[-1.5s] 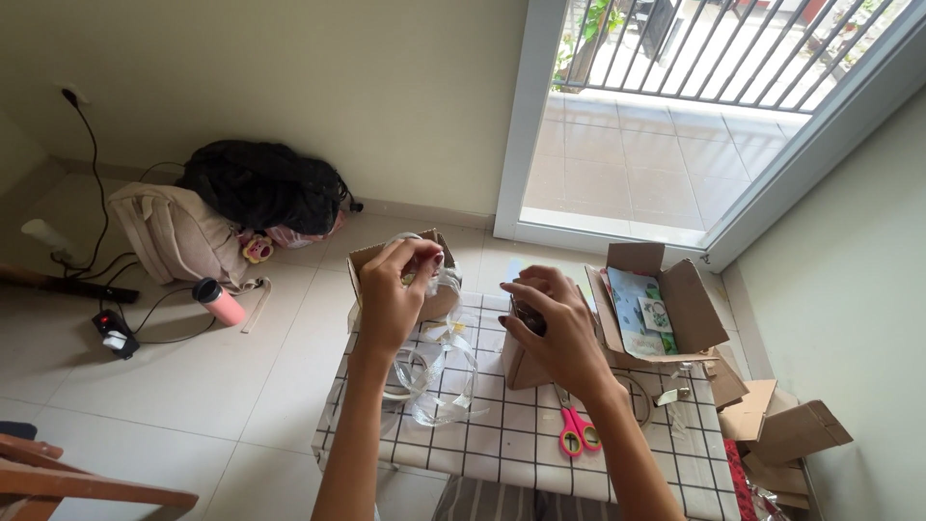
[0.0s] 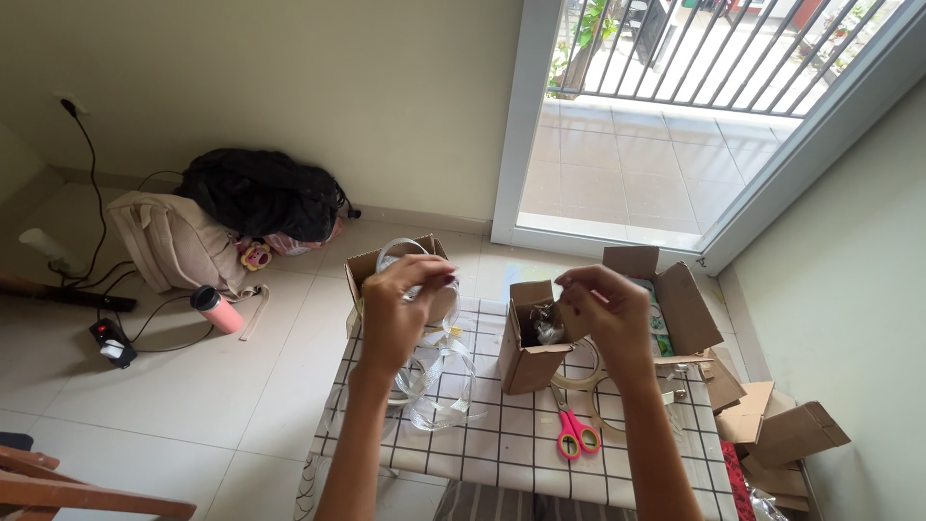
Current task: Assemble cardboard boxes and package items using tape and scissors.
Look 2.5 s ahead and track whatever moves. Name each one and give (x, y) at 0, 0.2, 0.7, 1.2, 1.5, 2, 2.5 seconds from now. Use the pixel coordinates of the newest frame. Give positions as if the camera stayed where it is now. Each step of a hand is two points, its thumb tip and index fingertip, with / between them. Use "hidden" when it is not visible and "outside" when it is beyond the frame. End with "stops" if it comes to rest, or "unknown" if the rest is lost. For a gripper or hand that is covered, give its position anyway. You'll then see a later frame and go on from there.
strip of clear tape: (506, 279) (524, 286) (543, 292) (549, 307) (535, 313) (533, 286) (547, 285)
left hand: (448, 277)/(454, 269) (515, 285)/(521, 278) (519, 289)/(525, 263) (491, 341)/(497, 316) (495, 338)/(502, 326) (495, 282)/(501, 268) (525, 293)/(537, 280)
right hand: (569, 289)/(558, 279) (525, 316)/(534, 264) (561, 289)/(560, 269) (563, 303)/(556, 281) (568, 301)/(555, 282) (579, 290)/(563, 272) (580, 301)/(564, 275)

